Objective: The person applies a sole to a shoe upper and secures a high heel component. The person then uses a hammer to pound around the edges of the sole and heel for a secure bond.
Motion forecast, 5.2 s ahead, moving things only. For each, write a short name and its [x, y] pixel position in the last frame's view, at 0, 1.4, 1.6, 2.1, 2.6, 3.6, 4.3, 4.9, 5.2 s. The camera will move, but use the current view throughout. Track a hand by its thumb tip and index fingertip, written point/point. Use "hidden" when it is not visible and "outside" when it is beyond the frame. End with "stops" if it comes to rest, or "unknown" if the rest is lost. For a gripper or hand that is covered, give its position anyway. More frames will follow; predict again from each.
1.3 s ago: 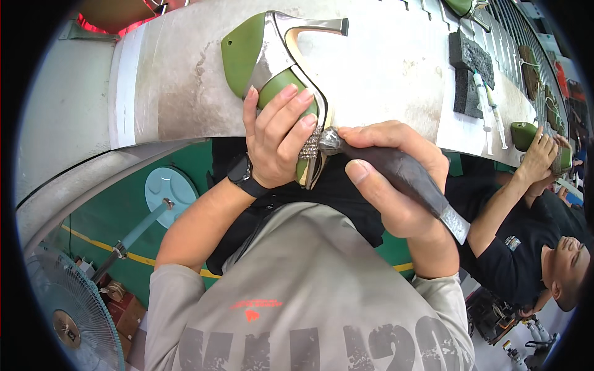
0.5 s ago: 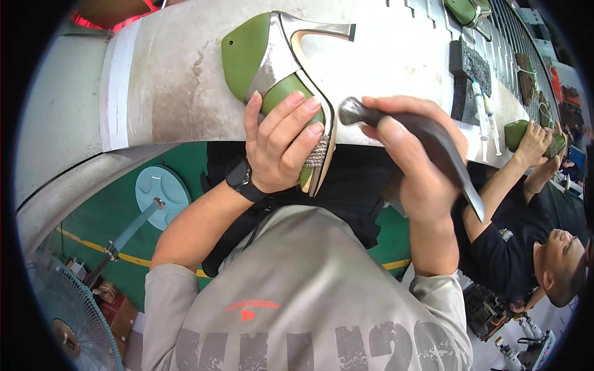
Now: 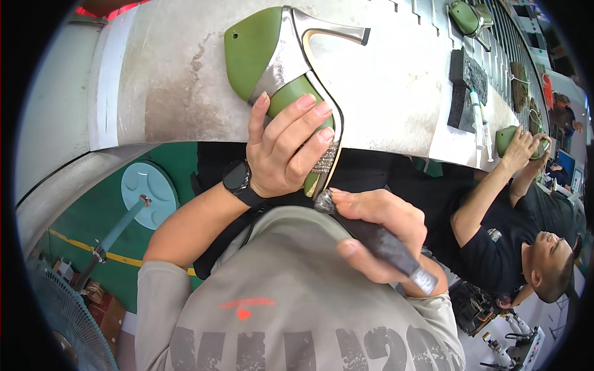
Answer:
cobbler's hammer: [379, 241] [393, 68] [393, 51] [376, 35] [481, 165] [391, 51] [400, 67] [414, 76] [414, 76]
silver high-heeled sandal on green last: [285, 76] [291, 94] [292, 96] [287, 86] [284, 76] [292, 86] [262, 62] [322, 96] outside
left hand: [324, 137]/[326, 131] [332, 148]/[332, 140] [334, 151]/[339, 145] [329, 140]/[332, 135] [325, 131]/[330, 127] [331, 137]/[336, 134] [281, 150]/[229, 95] [198, 106]/[199, 65] [251, 95]/[244, 79]
right hand: [340, 234]/[345, 205] [401, 25]/[376, 34] [400, 7]/[374, 16] outside/[343, 17] [500, 151]/[478, 133] [370, 10]/[355, 25] [408, 91]/[402, 55] [413, 117]/[353, 84] outside

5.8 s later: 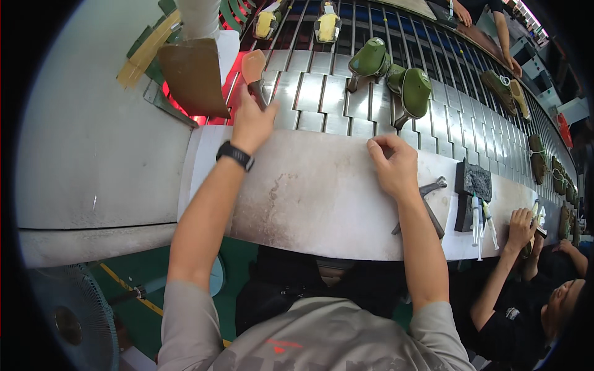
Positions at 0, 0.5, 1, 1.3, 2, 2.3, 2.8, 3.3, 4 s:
sandal upper on green last: [267, 21] [267, 21] [267, 21] [267, 21] [281, 17] [269, 23] [262, 116] [280, 169] [295, 216]
tan sole with silver heel: [253, 72] [311, 113] [341, 156] [350, 148] [361, 123] [358, 122] [381, 120] [403, 148] [360, 177]
left hand: [275, 103]/[252, 86] [315, 130]/[303, 105] [328, 167]/[328, 175] [334, 151]/[331, 165] [290, 30]/[254, 22] [261, 29]/[243, 19] [254, 146]/[222, 118] [251, 199]/[230, 177] [320, 261]/[329, 258]
right hand: [374, 141]/[376, 141] [359, 154]/[349, 153] [346, 171]/[338, 171] [355, 161]/[346, 164] [351, 180]/[350, 157] [343, 172]/[342, 153] [358, 144]/[362, 137] [374, 203]/[378, 190] [382, 175]/[367, 194]

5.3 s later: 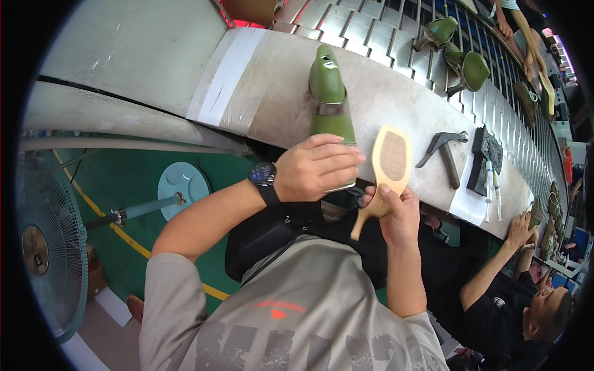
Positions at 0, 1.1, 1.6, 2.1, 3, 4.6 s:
sandal upper on green last: [330, 111] [379, 103] [374, 126] [349, 99] [325, 133] [356, 119]
tan sole with silver heel: [390, 174] [393, 173] [409, 163] [383, 168] [376, 152] [322, 159]
left hand: [342, 175]/[356, 166] [376, 38]/[436, 97] [396, 65]/[428, 78] [345, 39]/[414, 93] [351, 39]/[405, 87] [350, 76]/[316, 61]
right hand: [383, 184]/[378, 179] [395, 182]/[371, 178] [416, 172]/[382, 161] [390, 173]/[358, 175] [383, 163]/[352, 167] [311, 188]/[315, 187]

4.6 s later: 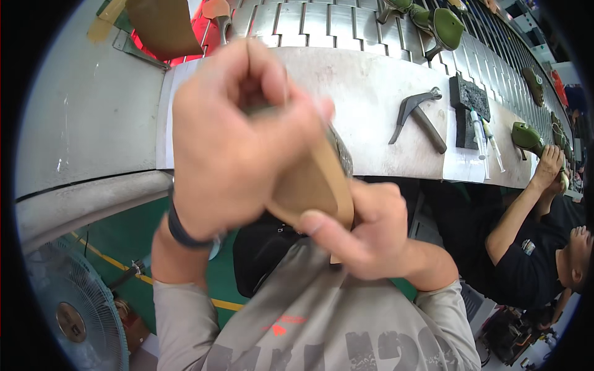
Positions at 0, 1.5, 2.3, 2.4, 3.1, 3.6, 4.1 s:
sandal upper on green last: [336, 147] [318, 134] [306, 159] [315, 165] [364, 137] [335, 153] [339, 136]
tan sole with silver heel: [314, 190] [291, 172] [290, 202] [297, 212] [379, 127] [363, 167] [364, 174]
left hand: [317, 101]/[276, 96] [309, 206]/[300, 106] [313, 231]/[295, 141] [318, 229]/[308, 154] [295, 88]/[328, 90] [332, 72]/[356, 96] [361, 107]/[359, 102]
right hand: [311, 214]/[315, 209] [337, 169]/[351, 162] [327, 182]/[353, 177] [330, 184]/[358, 178] [444, 138]/[427, 125] [399, 156]/[372, 138] [386, 213]/[361, 183]

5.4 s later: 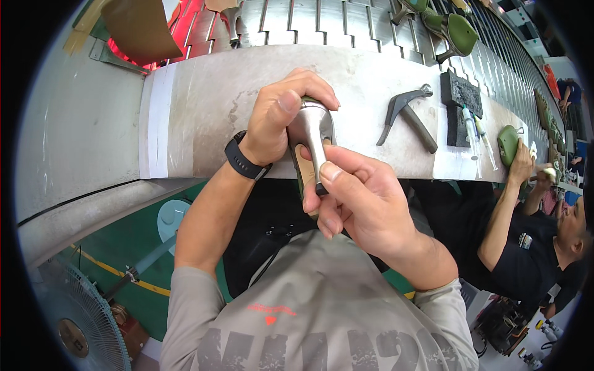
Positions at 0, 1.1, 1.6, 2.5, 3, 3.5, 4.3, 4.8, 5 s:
sandal upper on green last: [299, 144] [325, 142] [316, 139] [333, 148] [333, 144] [333, 144] [315, 121] stops
tan sole with silver heel: [313, 153] [348, 135] [338, 135] [357, 139] [358, 136] [358, 131] [319, 150] [309, 149] [308, 148]
left hand: [290, 93]/[332, 108] [329, 36]/[351, 67] [313, 32]/[341, 58] [336, 34]/[353, 57] [341, 33]/[354, 62] [339, 34]/[353, 59] [292, 169]/[275, 128] [295, 166]/[291, 128] [300, 167]/[291, 127]
right hand: [325, 164]/[298, 155] [350, 80]/[372, 102] [344, 108]/[360, 107] [344, 129]/[371, 129] [343, 116]/[369, 124] [363, 117]/[366, 102] [333, 149]/[330, 99] [309, 150]/[318, 103] [308, 151]/[318, 103]

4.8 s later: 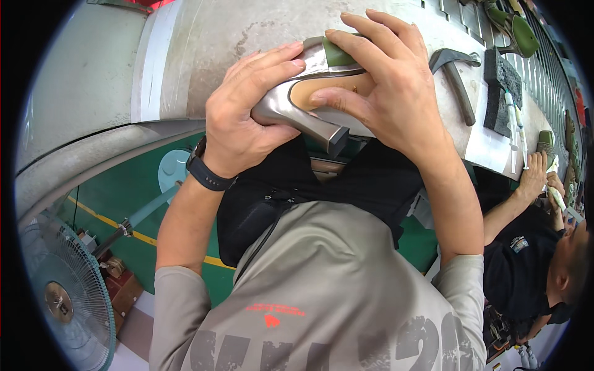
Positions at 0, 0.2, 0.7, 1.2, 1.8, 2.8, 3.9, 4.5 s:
cobbler's hammer: [447, 65] [447, 65] [447, 65] [447, 65] [447, 65] [447, 65] [450, 143] [404, 128]
sandal upper on green last: [332, 54] [333, 53] [332, 62] [336, 59] [346, 35] [353, 51] [366, 50] [373, 46]
tan sole with silver heel: [325, 91] [324, 90] [324, 101] [317, 108] [334, 72] [360, 83] [381, 73] [380, 75]
left hand: [304, 112]/[305, 62] [312, 113]/[305, 60] [323, 119]/[318, 65] [319, 113]/[322, 65] [293, 99]/[328, 34] [353, 102]/[338, 31] [362, 76]/[362, 22] [367, 45]/[363, 22]
right hand: [325, 92]/[343, 35] [323, 93]/[343, 35] [322, 104]/[337, 41] [330, 91]/[341, 37] [346, 71]/[354, 12] [378, 82]/[381, 12] [417, 110]/[437, 85] [363, 115]/[378, 87]

